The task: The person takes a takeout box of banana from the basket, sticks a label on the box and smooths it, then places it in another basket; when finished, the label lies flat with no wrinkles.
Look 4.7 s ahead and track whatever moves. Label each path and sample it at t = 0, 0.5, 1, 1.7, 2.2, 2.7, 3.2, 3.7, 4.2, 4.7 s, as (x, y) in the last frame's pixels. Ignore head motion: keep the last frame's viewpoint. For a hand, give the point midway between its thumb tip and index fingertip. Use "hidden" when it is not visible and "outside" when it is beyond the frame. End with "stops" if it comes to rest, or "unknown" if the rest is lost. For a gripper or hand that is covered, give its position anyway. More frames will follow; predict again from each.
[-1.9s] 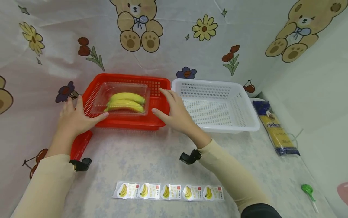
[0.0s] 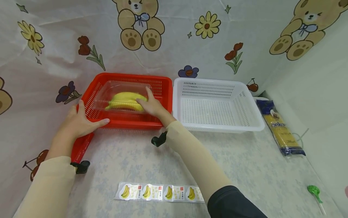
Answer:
clear plastic takeout box of bananas: (122, 97) (123, 98) (126, 93) (136, 91) (149, 94) (157, 104) (162, 117) (163, 136) (173, 153) (186, 159)
right hand: (142, 92) (143, 90) (147, 84) (164, 81) (182, 87) (191, 97) (195, 114) (198, 137) (206, 154) (219, 162)

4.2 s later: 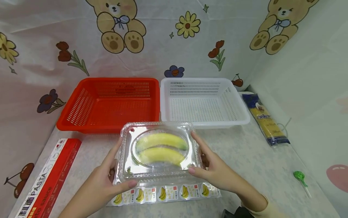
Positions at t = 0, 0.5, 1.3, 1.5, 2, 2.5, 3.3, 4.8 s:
clear plastic takeout box of bananas: (160, 153) (174, 158) (199, 152) (201, 151) (203, 149) stops
left hand: (132, 159) (150, 165) (179, 156) (182, 154) (183, 152) (211, 189) (208, 194) (210, 194)
right hand: (193, 151) (207, 157) (231, 151) (233, 149) (235, 148) (231, 183) (216, 194) (215, 193)

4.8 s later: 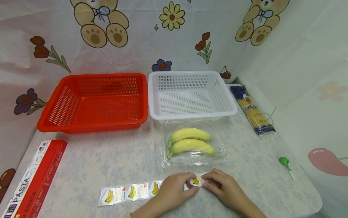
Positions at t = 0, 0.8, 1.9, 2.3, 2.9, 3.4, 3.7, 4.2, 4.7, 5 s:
white banana sticker label: (200, 182) (202, 184) (195, 134) (194, 134) stops
left hand: (201, 185) (201, 184) (192, 134) (191, 131) (192, 134) (190, 138) (188, 138) stops
right hand: (205, 184) (208, 184) (203, 135) (202, 133) (200, 135) (202, 138) stops

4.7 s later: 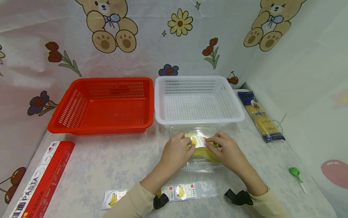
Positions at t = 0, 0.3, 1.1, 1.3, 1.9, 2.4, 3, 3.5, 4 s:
clear plastic takeout box of bananas: (200, 149) (200, 149) (200, 149) (200, 149) (200, 149) (200, 148) (199, 148) (195, 152) (195, 158)
white banana sticker label: (198, 142) (198, 141) (199, 141) (198, 141) (198, 141) (198, 141) (198, 140) (195, 145) (195, 151)
left hand: (195, 146) (194, 146) (194, 146) (194, 146) (186, 143) (183, 146) (183, 147) (177, 151) (173, 157)
right hand: (208, 146) (208, 146) (207, 143) (208, 144) (231, 120) (239, 107) stops

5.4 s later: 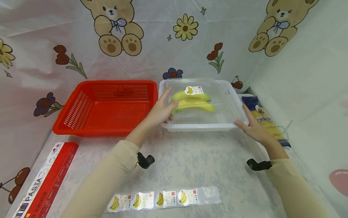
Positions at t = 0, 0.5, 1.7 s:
white banana sticker label: (194, 90) (194, 97) (194, 99)
left hand: (178, 93) (182, 95) (180, 104)

